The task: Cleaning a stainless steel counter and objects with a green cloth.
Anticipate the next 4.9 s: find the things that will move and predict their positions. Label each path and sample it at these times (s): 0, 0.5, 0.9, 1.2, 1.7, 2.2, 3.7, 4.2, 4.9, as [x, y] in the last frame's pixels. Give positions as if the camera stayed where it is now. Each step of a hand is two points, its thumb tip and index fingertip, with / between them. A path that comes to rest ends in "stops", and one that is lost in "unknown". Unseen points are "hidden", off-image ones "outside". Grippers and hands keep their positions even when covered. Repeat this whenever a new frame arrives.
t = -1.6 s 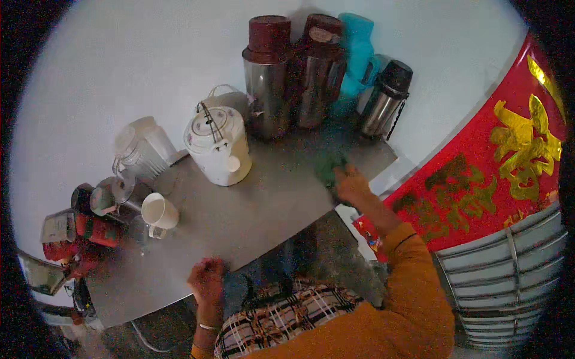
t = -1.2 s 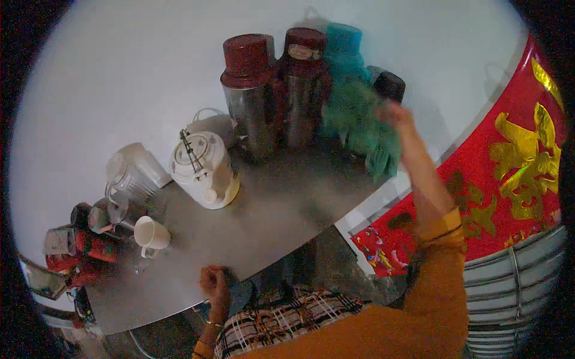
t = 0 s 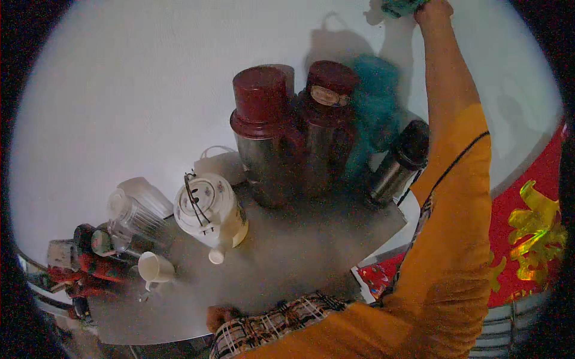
green cloth: [401, 7] [478, 54] [475, 158] [387, 235] [381, 214] [318, 240] [180, 311] [164, 314] [164, 314]
left hand: [225, 300]/[225, 304] [224, 307]/[225, 310] [227, 306]/[227, 306] [232, 304]/[232, 307] [230, 307]/[232, 310] [235, 306]/[235, 306] [186, 341]/[188, 343] [178, 335]/[187, 336] [155, 336]/[157, 339]
right hand: outside [493, 33]/[484, 31] [482, 140]/[477, 138] [402, 222]/[402, 212] [373, 213]/[382, 200] [330, 241]/[332, 226] [193, 323]/[178, 312] [170, 345]/[160, 337] outside/[182, 356]

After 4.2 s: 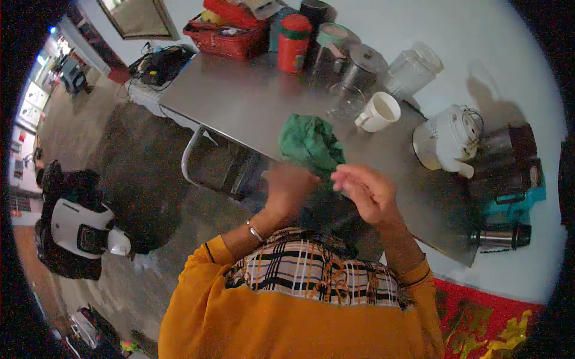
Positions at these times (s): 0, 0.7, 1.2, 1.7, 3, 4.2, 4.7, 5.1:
green cloth: [310, 144] [310, 144] [310, 144] [310, 144] [310, 144] [302, 136] [343, 167] [404, 125]
left hand: [307, 173]/[310, 181] [326, 157]/[327, 162] [323, 165]/[328, 170] [318, 166]/[325, 171] [313, 158]/[313, 162] [291, 154]/[298, 155] [353, 133]/[350, 121] [362, 133]/[355, 118]
right hand: [347, 183]/[344, 165] [372, 219]/[365, 207] [465, 329]/[456, 338] [482, 321]/[464, 332] [459, 271]/[451, 263] [320, 162]/[323, 136] [353, 190]/[352, 172] [405, 134]/[412, 126]

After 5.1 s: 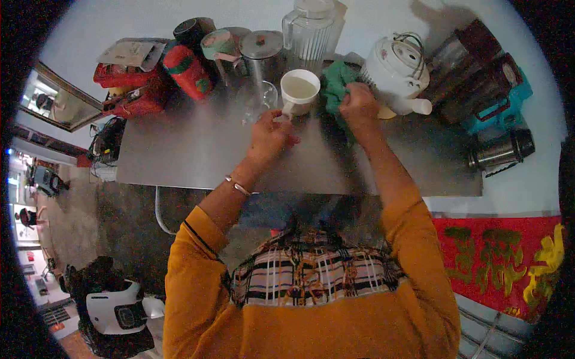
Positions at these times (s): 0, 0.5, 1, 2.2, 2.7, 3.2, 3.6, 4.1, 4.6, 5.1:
green cloth: [339, 88] [332, 86] [329, 159] [293, 107] [270, 138] [352, 156] [415, 148] [444, 152] [349, 159] [254, 130]
white mug: [299, 92] [302, 90] [327, 88] [339, 88] stops
clear glass cup: [258, 100] [258, 100] [258, 100] [246, 108] [252, 96] [283, 92] [300, 93] stops
left hand: [291, 122]/[281, 110] [298, 105]/[296, 113] [329, 99]/[327, 109] [244, 126]/[246, 137] [246, 113]/[246, 127] [285, 110]/[284, 122] [289, 114]/[287, 121] [278, 148]/[281, 145] [271, 173]/[274, 170] [218, 194]/[223, 189]
right hand: [343, 97]/[347, 85] [333, 100]/[332, 81] [342, 175]/[335, 155] [293, 128]/[294, 108] [272, 162]/[261, 144] [362, 179]/[363, 160] [414, 162]/[422, 147] [444, 164]/[451, 155] [358, 178]/[358, 159] [263, 144]/[258, 125]

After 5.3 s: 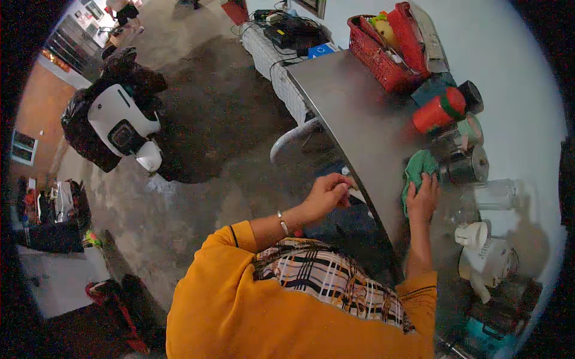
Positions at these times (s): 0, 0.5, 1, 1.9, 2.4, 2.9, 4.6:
green cloth: [419, 172] [420, 168] [377, 146] [310, 69] [391, 141] [397, 167] [378, 142]
left hand: [349, 184]/[352, 184] [336, 204]/[339, 203] [300, 171]/[304, 171] [255, 115]/[260, 117] [300, 117]/[305, 121] [315, 124]/[319, 128] [324, 101]/[330, 104]
right hand: [415, 183]/[427, 172] [414, 179]/[426, 168] [370, 159]/[380, 143] [325, 67]/[322, 65] [419, 151]/[413, 141] [404, 175]/[420, 171] [369, 161]/[378, 145]

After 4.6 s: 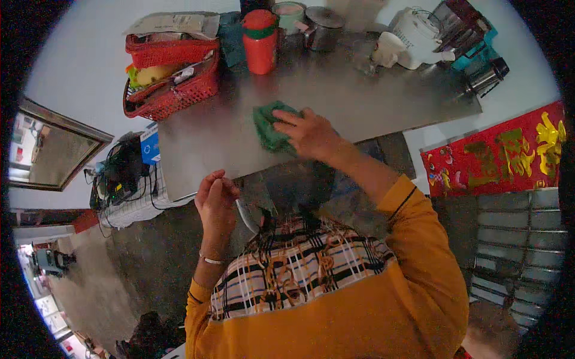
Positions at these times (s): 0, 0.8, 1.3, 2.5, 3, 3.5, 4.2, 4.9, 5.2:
green cloth: [275, 126] [296, 112] [294, 111] [289, 100] [302, 110] stops
left hand: [219, 178]/[223, 170] [221, 174]/[224, 170] [208, 175]/[217, 179] [199, 159]/[210, 166] [176, 185]/[184, 188] [163, 207]/[175, 213] [166, 227]/[176, 232] [162, 215]/[172, 224] [167, 208]/[176, 218]
right hand: [292, 140]/[278, 127] [308, 131]/[299, 111] [311, 131]/[302, 111] [299, 107]/[294, 86] [259, 176]/[235, 162] [215, 206]/[193, 201] [215, 219]/[196, 215] [229, 207]/[199, 203] [232, 209]/[203, 206]

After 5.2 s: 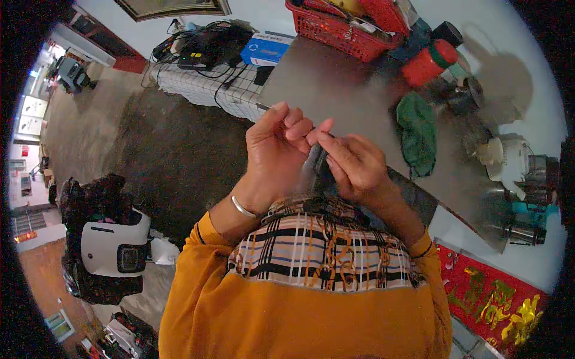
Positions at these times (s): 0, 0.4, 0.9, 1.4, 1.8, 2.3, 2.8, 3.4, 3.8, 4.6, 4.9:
left hand: [283, 103]/[282, 118] [294, 104]/[293, 120] [299, 102]/[298, 116] [302, 100]/[301, 116] [309, 104]/[308, 118] [308, 105]/[311, 116] [310, 107]/[315, 117] [311, 110]/[318, 116] [312, 115]/[315, 120] [318, 121]/[320, 128] [324, 122]/[326, 129]
right hand: [334, 157]/[324, 133] [340, 161]/[328, 141] [348, 150]/[338, 125] [348, 153]/[340, 124] [341, 168]/[318, 145] [336, 161]/[333, 121] [344, 154]/[339, 118] [338, 146]/[335, 113] [339, 144]/[336, 112] [344, 147]/[340, 115] [347, 145]/[343, 116]

